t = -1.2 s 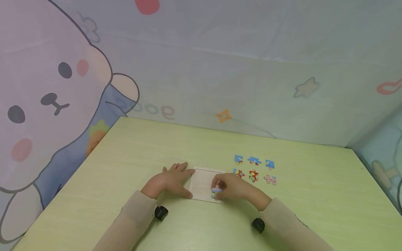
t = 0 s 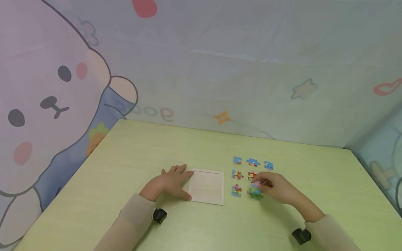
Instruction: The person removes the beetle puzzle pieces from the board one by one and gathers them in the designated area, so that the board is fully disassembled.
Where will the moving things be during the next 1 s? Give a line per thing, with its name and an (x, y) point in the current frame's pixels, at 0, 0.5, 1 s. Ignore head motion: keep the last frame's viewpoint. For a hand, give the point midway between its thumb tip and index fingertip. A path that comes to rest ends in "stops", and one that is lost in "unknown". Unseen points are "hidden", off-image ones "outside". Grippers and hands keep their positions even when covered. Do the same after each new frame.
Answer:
blue and green puzzle piece: (256, 190) (273, 195) (272, 198)
right hand: (250, 182) (266, 188) (266, 190)

